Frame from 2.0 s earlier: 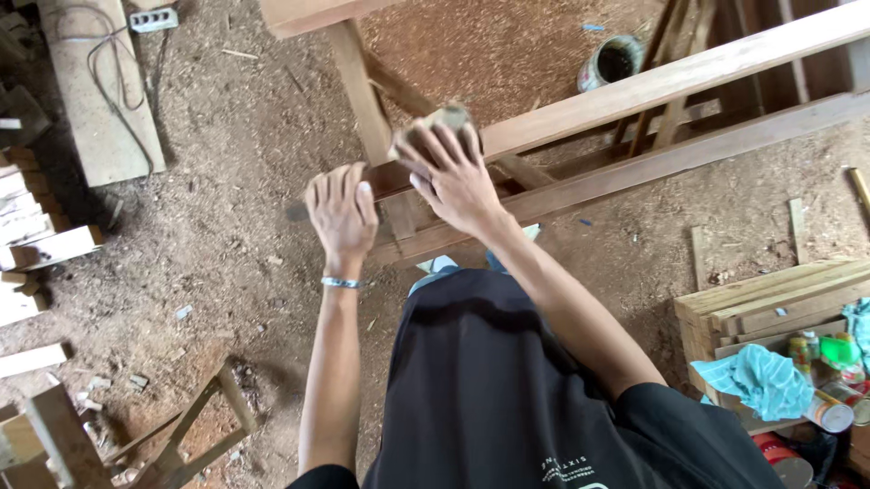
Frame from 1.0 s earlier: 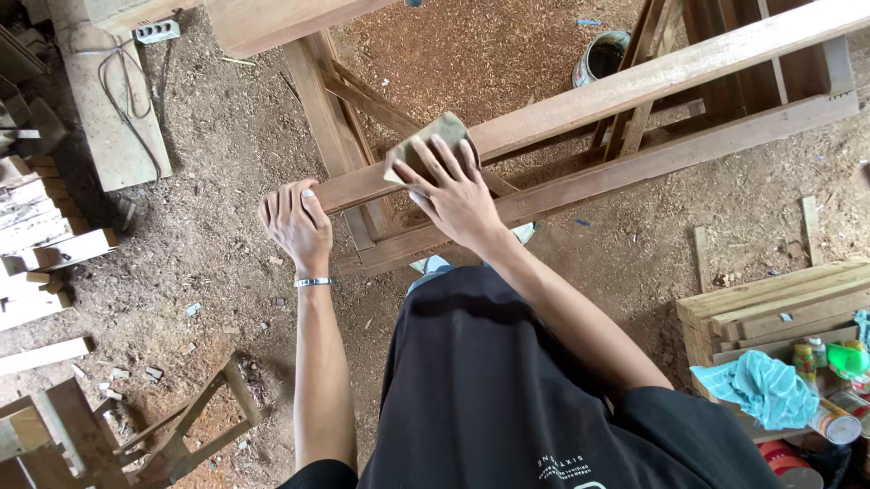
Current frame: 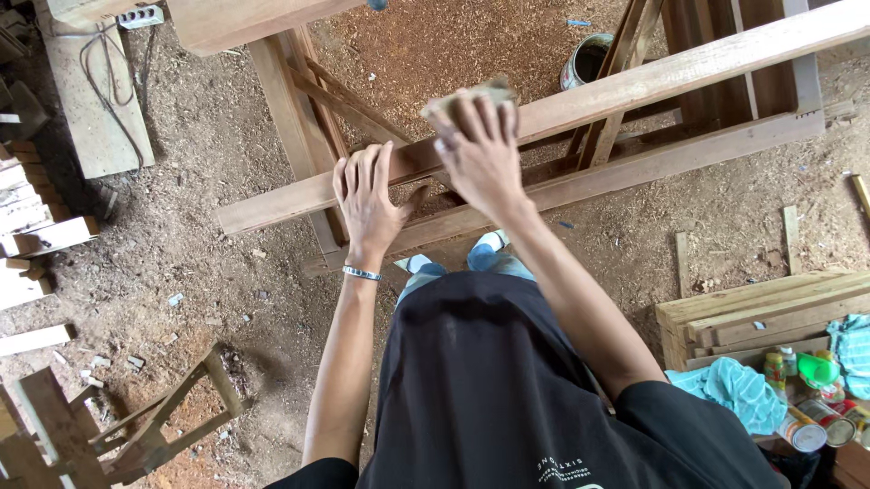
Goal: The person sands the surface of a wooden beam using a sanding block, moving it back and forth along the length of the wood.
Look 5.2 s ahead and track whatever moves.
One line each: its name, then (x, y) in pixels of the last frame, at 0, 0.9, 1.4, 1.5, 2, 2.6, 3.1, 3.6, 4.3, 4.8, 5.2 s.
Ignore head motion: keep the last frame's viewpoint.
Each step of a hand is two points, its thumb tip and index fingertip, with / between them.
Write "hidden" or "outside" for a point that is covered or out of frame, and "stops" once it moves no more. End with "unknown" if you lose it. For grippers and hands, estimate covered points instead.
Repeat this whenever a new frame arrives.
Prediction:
olive-tan sandpaper sanding block: (470, 109) (507, 127) (526, 125) (547, 113) (500, 145) (541, 118) (571, 108) (623, 95) (581, 90) (630, 84) (651, 92)
left hand: (423, 184)/(386, 143) (410, 187)/(383, 150) (406, 189)/(374, 153) (407, 189)/(375, 155) (402, 196)/(374, 156) (423, 189)/(383, 158) (501, 173)/(469, 122) (517, 159)/(483, 124) (512, 158)/(478, 123) (508, 160)/(478, 123) (501, 164)/(475, 124)
right hand: (443, 143)/(438, 111) (484, 171)/(473, 136) (504, 162)/(491, 131) (508, 139)/(509, 100) (473, 180)/(461, 147) (507, 150)/(506, 118) (539, 152)/(530, 116) (586, 136)/(579, 99) (552, 131)/(549, 91) (593, 113)/(591, 78) (617, 127)/(614, 88)

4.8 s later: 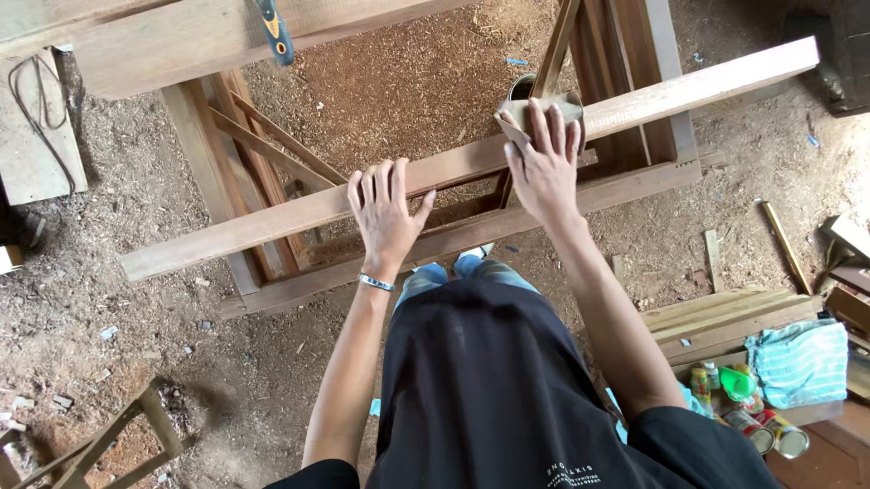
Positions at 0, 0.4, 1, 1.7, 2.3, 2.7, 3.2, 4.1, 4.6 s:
olive-tan sandpaper sanding block: (540, 124) (559, 131) (606, 115) (593, 101) (605, 103) (656, 94) (688, 85) (682, 93) (708, 88)
left hand: (433, 192)/(401, 158) (426, 196)/(398, 159) (469, 188)/(423, 149) (529, 167)/(509, 123) (532, 164)/(514, 123) (540, 165)/(515, 127) (599, 156)/(574, 105) (610, 142)/(593, 105) (610, 143)/(591, 106)
right hand: (509, 149)/(506, 118) (532, 162)/(527, 126) (574, 148)/(570, 115) (565, 137)/(561, 103) (578, 137)/(573, 105) (621, 114)/(628, 101) (654, 116)/(653, 86) (662, 135)/(652, 105) (686, 125)/(675, 97)

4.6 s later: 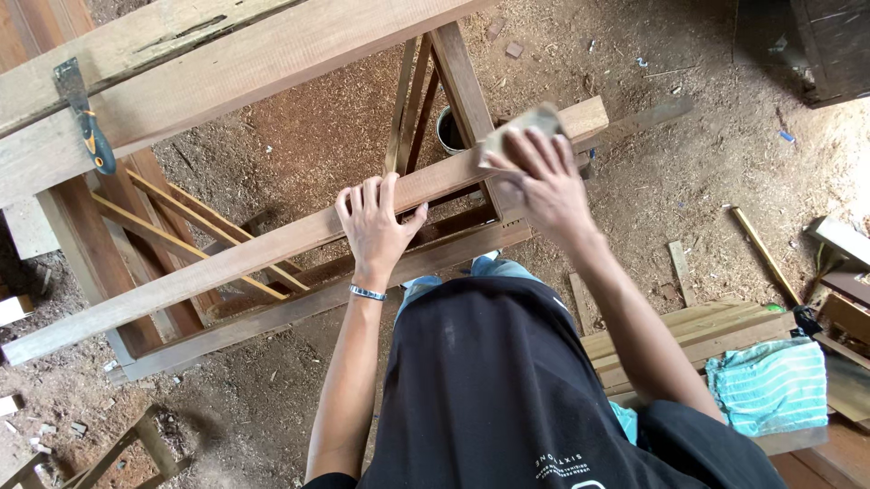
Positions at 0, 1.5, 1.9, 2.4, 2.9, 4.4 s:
olive-tan sandpaper sanding block: (523, 141) (557, 120) (571, 109) (555, 113) (556, 115) (518, 130)
right hand: (506, 180)/(495, 151) (527, 157)/(526, 121) (537, 139)/(542, 105) (523, 144)/(526, 112) (524, 143)/(529, 115) (501, 164)/(496, 135)

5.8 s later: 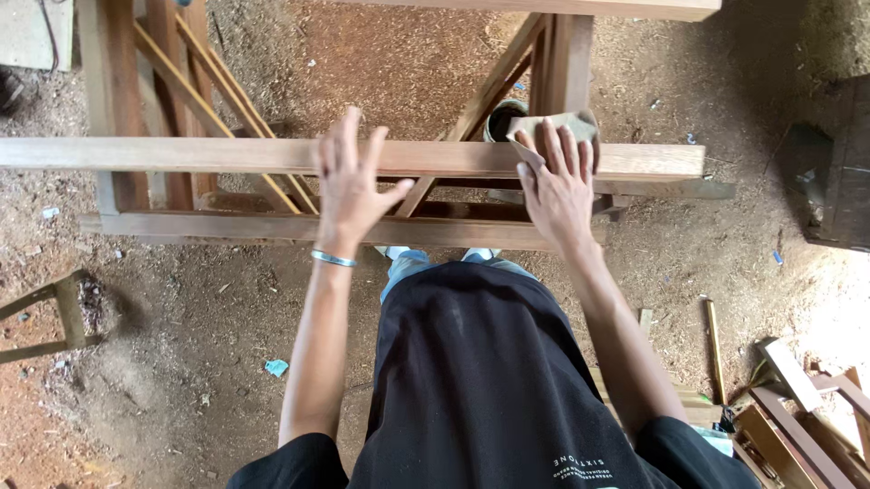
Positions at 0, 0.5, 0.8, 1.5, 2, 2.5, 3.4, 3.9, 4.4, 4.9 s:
olive-tan sandpaper sanding block: (555, 141) (490, 142) (428, 142) (412, 143) (394, 152) (396, 162) (318, 174) (266, 179) (207, 171) (167, 170)
left hand: (413, 187)/(384, 127) (338, 173)/(283, 123) (332, 172)/(282, 123) (326, 177)/(279, 127) (332, 197)/(288, 142) (337, 200)/(289, 151) (73, 173)/(12, 155) (27, 161)/outside (36, 162)/(6, 148) (34, 163)/(5, 149)
right hand: (520, 167)/(521, 131) (460, 169)/(457, 133) (406, 186)/(400, 150) (385, 173)/(384, 137) (368, 187)/(360, 149) (372, 202)/(361, 163) (297, 198)/(293, 160) (247, 208)/(245, 173) (194, 206)/(184, 171) (154, 211)/(144, 176)

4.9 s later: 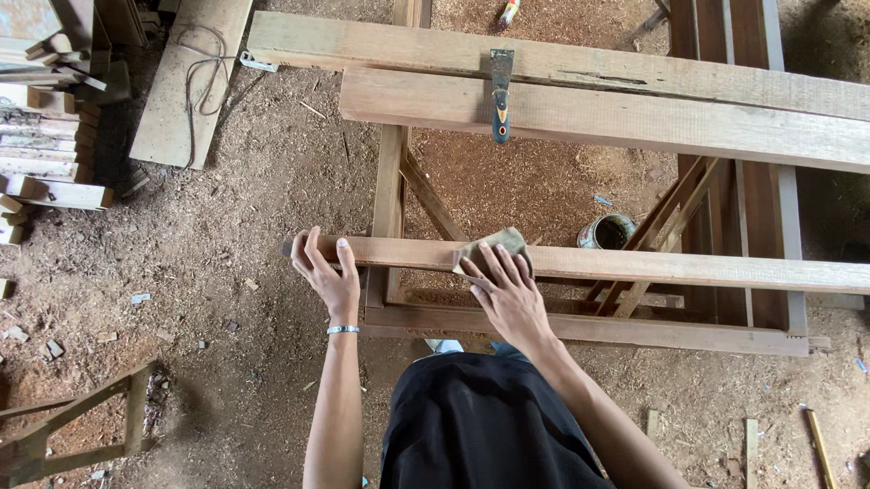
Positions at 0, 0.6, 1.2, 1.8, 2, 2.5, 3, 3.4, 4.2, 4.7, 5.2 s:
olive-tan sandpaper sanding block: (493, 254) (455, 250) (395, 242) (341, 244) (350, 247) (331, 244) (354, 244) (396, 246) (422, 242) (448, 243) (473, 244)
left hand: (343, 241)/(316, 228) (301, 250)/(297, 233) (302, 257)/(312, 234) (299, 257)/(315, 238) (300, 260)/(316, 244) (303, 267)/(309, 253) (292, 265)/(307, 249) (293, 260)/(302, 249) (301, 253)/(324, 263) (310, 252)/(295, 241) (428, 254)/(422, 231)
right hand: (472, 287)/(465, 257) (440, 283)/(429, 255) (382, 277)/(369, 249) (337, 278)/(318, 254) (349, 286)/(325, 264) (334, 282)/(309, 259) (349, 281)/(325, 258) (385, 281)/(367, 252) (408, 278)/(395, 249) (431, 276)/(423, 245) (455, 274)/(451, 244)

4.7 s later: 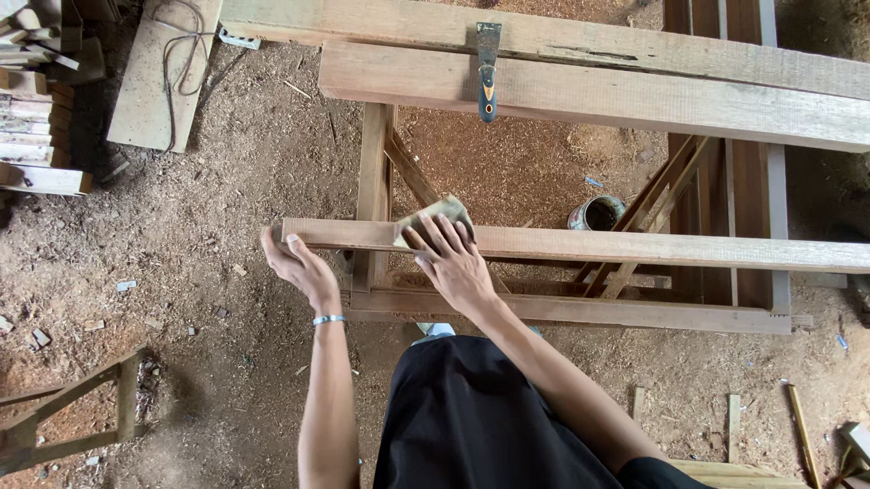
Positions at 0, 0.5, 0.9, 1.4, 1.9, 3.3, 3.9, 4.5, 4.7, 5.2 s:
olive-tan sandpaper sanding block: (435, 225) (460, 226) (478, 221) (493, 218) (508, 229) (555, 244) (558, 239) (554, 238) (561, 249) (587, 246)
left hand: (292, 235)/(277, 224) (414, 236)/(408, 213) (412, 235)/(407, 218) (411, 234)/(408, 218) (412, 234)/(408, 219) (411, 233)/(407, 217) (412, 233)/(408, 218) (420, 234)/(415, 217) (472, 246)/(463, 224) (533, 259)/(531, 227)
right hand: (418, 259)/(409, 227) (442, 257)/(438, 226) (456, 248)/(455, 217) (471, 243)/(472, 214) (485, 253)/(487, 221) (530, 268)/(532, 235) (533, 258)/(538, 228) (532, 259)/(536, 228) (540, 277)/(535, 246) (565, 274)/(563, 242)

